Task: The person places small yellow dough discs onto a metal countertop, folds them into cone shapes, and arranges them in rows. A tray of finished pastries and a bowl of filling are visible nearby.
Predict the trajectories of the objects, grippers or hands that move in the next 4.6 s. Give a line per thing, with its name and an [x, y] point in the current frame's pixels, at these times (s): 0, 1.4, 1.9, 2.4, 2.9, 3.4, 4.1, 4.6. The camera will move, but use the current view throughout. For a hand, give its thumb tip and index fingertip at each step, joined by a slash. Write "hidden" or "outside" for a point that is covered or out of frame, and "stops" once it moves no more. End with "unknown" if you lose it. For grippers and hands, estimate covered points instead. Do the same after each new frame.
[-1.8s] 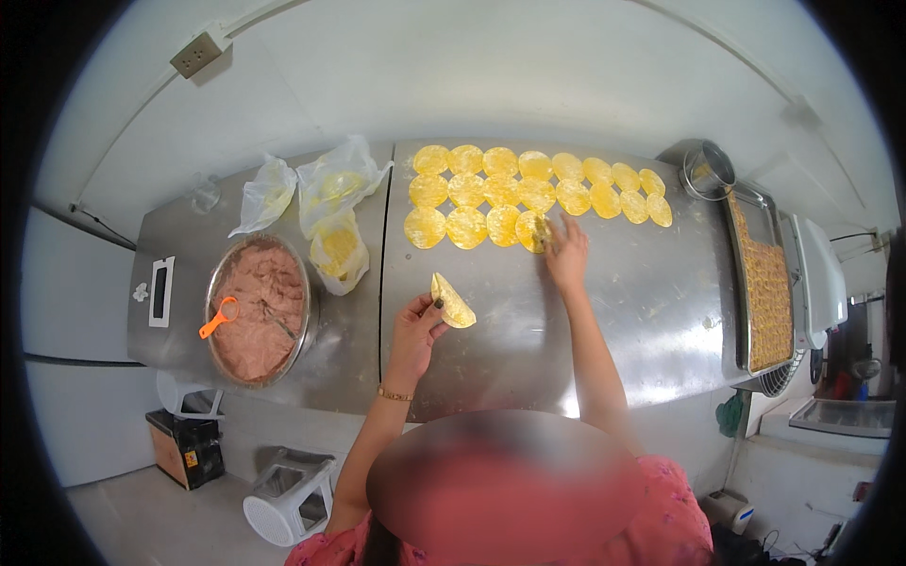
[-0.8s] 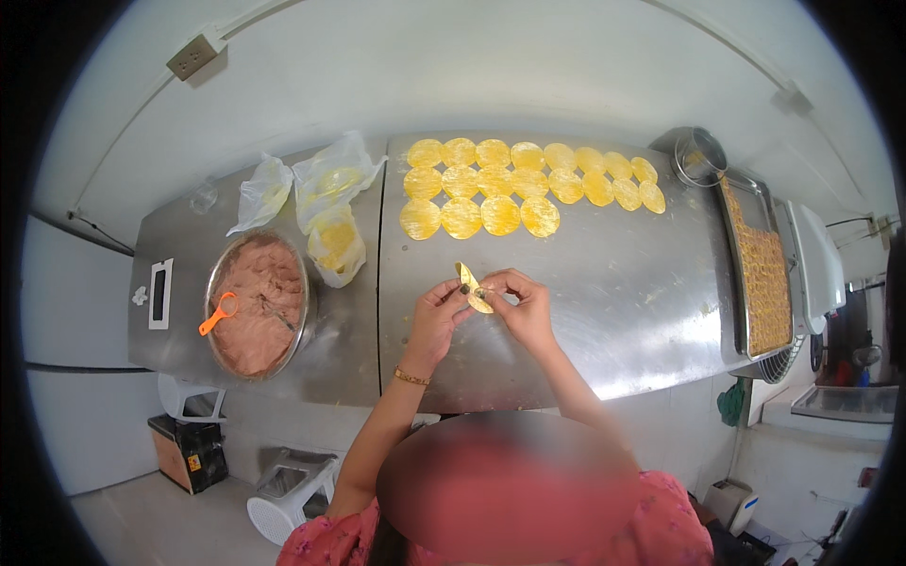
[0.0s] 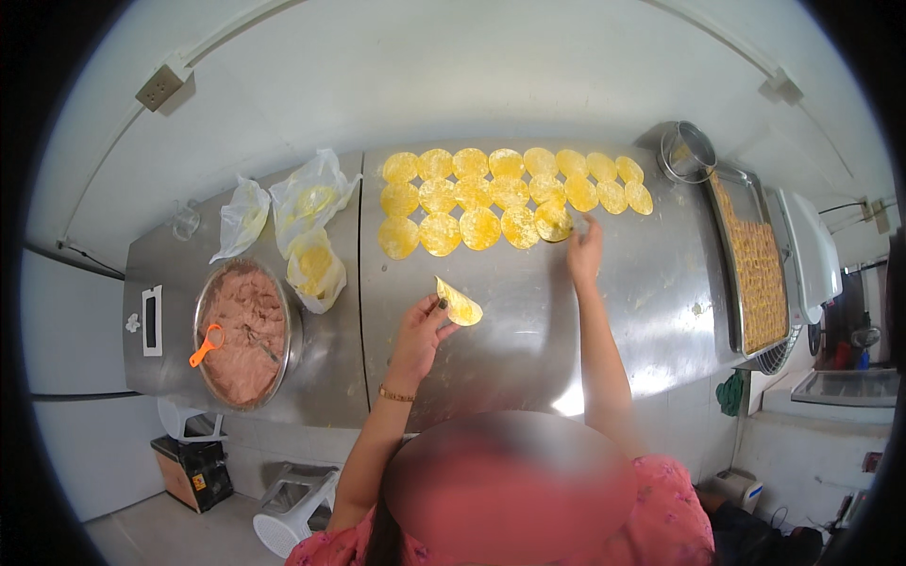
yellow dough disc: hidden hidden [596, 235] [610, 199] [588, 223] [590, 214] [590, 224] [590, 224]
thin bunch of yellow dough discs: [457, 303] [489, 322] [535, 287] [556, 272] [572, 262] [581, 256] [608, 253] [617, 221]
left hand: [444, 303]/[452, 295] [483, 326]/[492, 319] [512, 294]/[515, 286] [529, 285]/[531, 279] [545, 274]/[546, 266] [553, 264]/[554, 258] [575, 258]/[573, 253] [517, 284]/[516, 279]
right hand: [575, 228]/[583, 216] [504, 331]/[501, 318] [603, 240]/[602, 226] [595, 222]/[599, 202] [578, 246]/[578, 229] [588, 232]/[583, 221] [612, 247]/[608, 241] [608, 242]/[610, 232]

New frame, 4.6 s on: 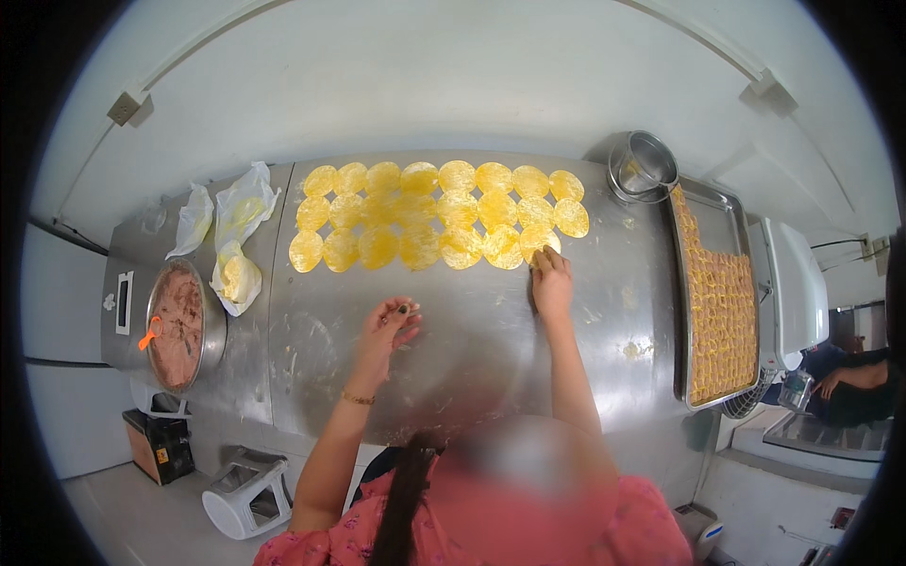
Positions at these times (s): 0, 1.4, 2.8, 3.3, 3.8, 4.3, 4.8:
stack of yellow dough discs: hidden [238, 279] [319, 310] [419, 323] [452, 331] [448, 340] [470, 345]
left hand: [402, 308]/[407, 303] [251, 364]/[257, 358] [295, 310]/[324, 303] [397, 321]/[401, 314] [430, 342]/[438, 330] [437, 353]/[444, 342] [461, 361]/[467, 350]
right hand: [533, 266]/[537, 255] [256, 295]/[248, 284] [321, 319]/[325, 306] [438, 330]/[439, 317] [458, 357]/[456, 347] [457, 355]/[456, 343] [484, 363]/[479, 354]

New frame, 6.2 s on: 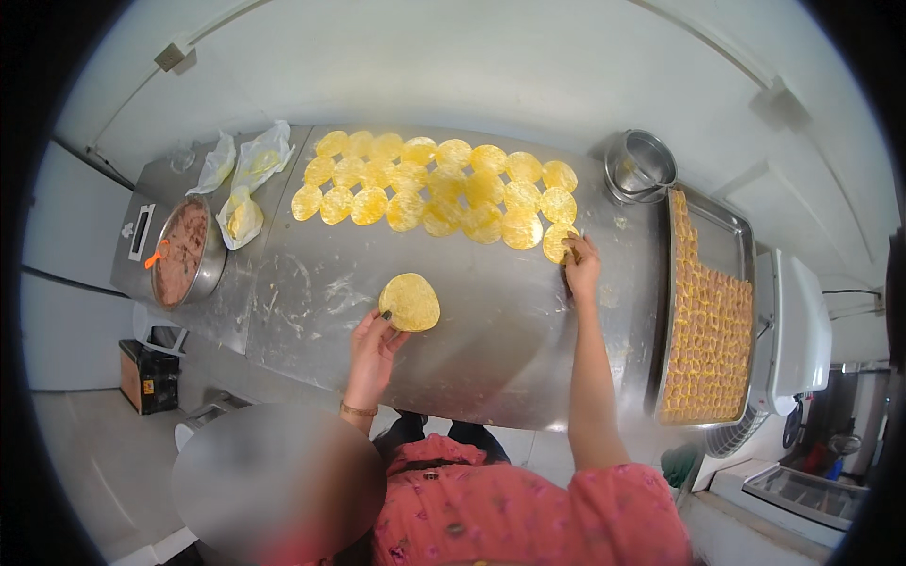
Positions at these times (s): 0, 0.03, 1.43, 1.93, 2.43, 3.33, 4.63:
stack of yellow dough discs: [409, 303] [406, 304] [338, 316] [284, 317] [250, 359] [246, 403] [231, 311]
left hand: [385, 317]/[392, 303] [381, 318]/[387, 304] [334, 328]/[340, 315] [284, 324]/[287, 314] [249, 364]/[252, 355] [242, 407]/[244, 397] [221, 314]/[226, 310]
right hand: [568, 251]/[565, 239] [569, 252]/[564, 240] [349, 324]/[335, 308] [293, 314]/[282, 307] [253, 355]/[242, 352] [246, 394]/[237, 393] [315, 256]/[316, 243]

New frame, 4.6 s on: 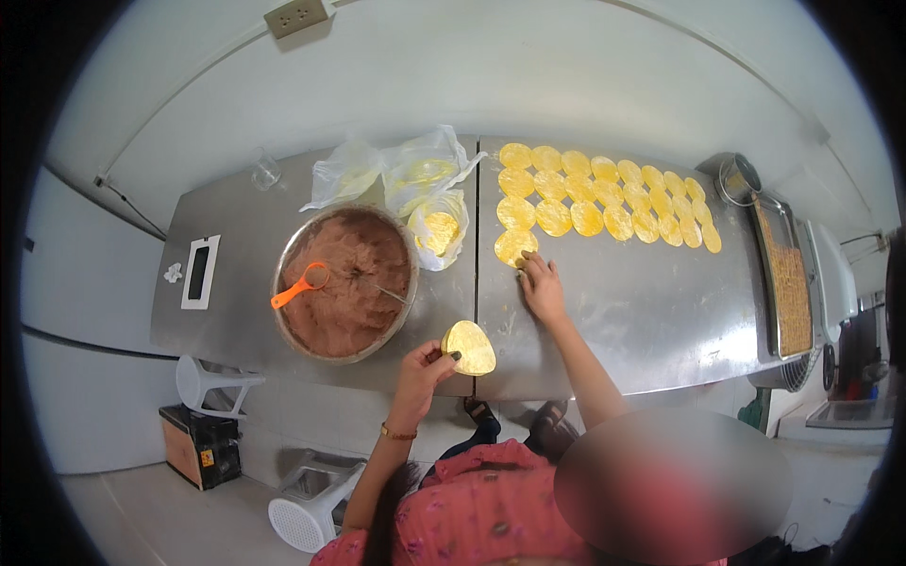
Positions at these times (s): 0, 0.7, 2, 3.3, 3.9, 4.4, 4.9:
stack of yellow dough discs: [469, 348] [467, 354] [567, 329] [508, 321] [529, 320] [530, 320] [558, 328]
left hand: [454, 356]/[455, 349] [450, 365]/[452, 356] [563, 338]/[560, 329] [496, 330]/[498, 320] [522, 324]/[523, 317] [517, 324]/[518, 316] [548, 337]/[546, 328]
right hand: [523, 276]/[521, 262] [529, 260]/[525, 249] [581, 318]/[575, 314] [554, 287]/[553, 275] [549, 321]/[545, 315] [606, 254]/[616, 243] [591, 261]/[596, 247]

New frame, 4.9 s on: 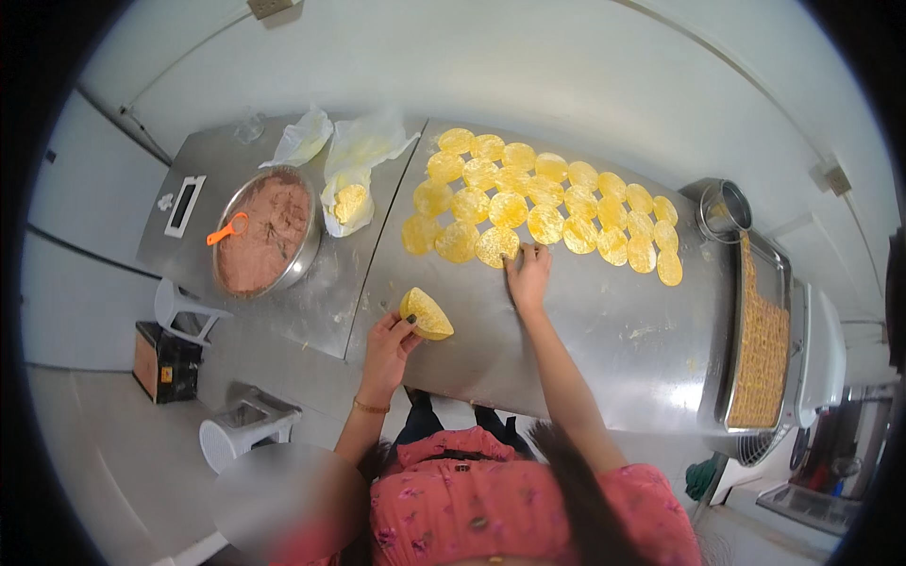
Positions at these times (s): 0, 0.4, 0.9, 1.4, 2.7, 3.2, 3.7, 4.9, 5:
stack of yellow dough discs: [425, 314] [423, 335] [343, 355] [321, 399] [362, 321] [372, 294] [421, 291] [406, 294] [408, 290]
yellow dough disc: [497, 246] [500, 239] [511, 230] [509, 233] [500, 239] [500, 239] [483, 240] [505, 240] [501, 242]
left hand: [410, 320]/[414, 311] [409, 345]/[413, 334] [333, 370]/[336, 361] [313, 408]/[315, 398] [345, 329]/[350, 315] [354, 296]/[364, 285] [413, 296]/[421, 289] [392, 296]/[396, 287] [396, 293]/[400, 284]
right hand: [510, 259]/[518, 245] [514, 247]/[519, 230] [516, 234]/[518, 210] [515, 246]/[505, 231] [504, 252]/[503, 244] [485, 269]/[486, 255] [431, 308]/[434, 296] [488, 275]/[498, 255] [468, 279]/[476, 260]

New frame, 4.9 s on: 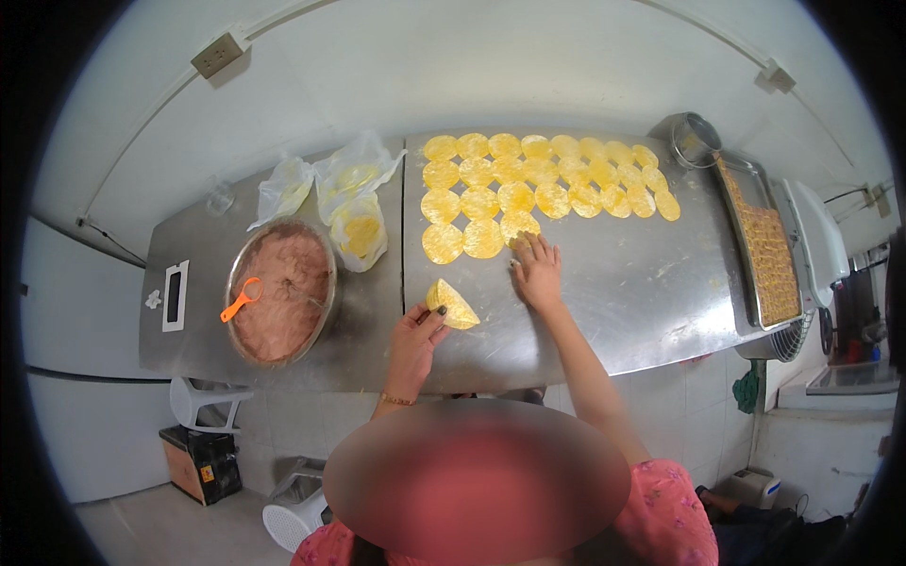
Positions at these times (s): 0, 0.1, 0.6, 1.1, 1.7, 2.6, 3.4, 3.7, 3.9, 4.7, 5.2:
stack of yellow dough discs: [452, 306] [452, 302] [513, 287] [518, 296] [521, 306] [521, 303] [498, 314] [509, 309] [515, 301] [581, 284] [592, 296]
yellow dough disc: hidden hidden hidden hidden hidden [568, 265] [581, 233] stops
left hand: [439, 312]/[439, 302] [442, 308]/[442, 299] [505, 293]/[504, 286] [508, 304]/[504, 296] [511, 317]/[506, 308] [511, 307]/[513, 299] [485, 321]/[485, 310] [498, 315]/[499, 304] [506, 309]/[507, 298] [572, 292]/[568, 282] [585, 305]/[579, 294]
right hand: [513, 265]/[516, 244] [501, 274]/[503, 254] [533, 292]/[527, 285] [575, 226]/[574, 218] [562, 249]/[558, 235] [591, 253]/[581, 248] [594, 249]/[591, 238] [596, 247]/[597, 233] [551, 288]/[552, 267] [628, 221]/[627, 212] [617, 250]/[612, 240]

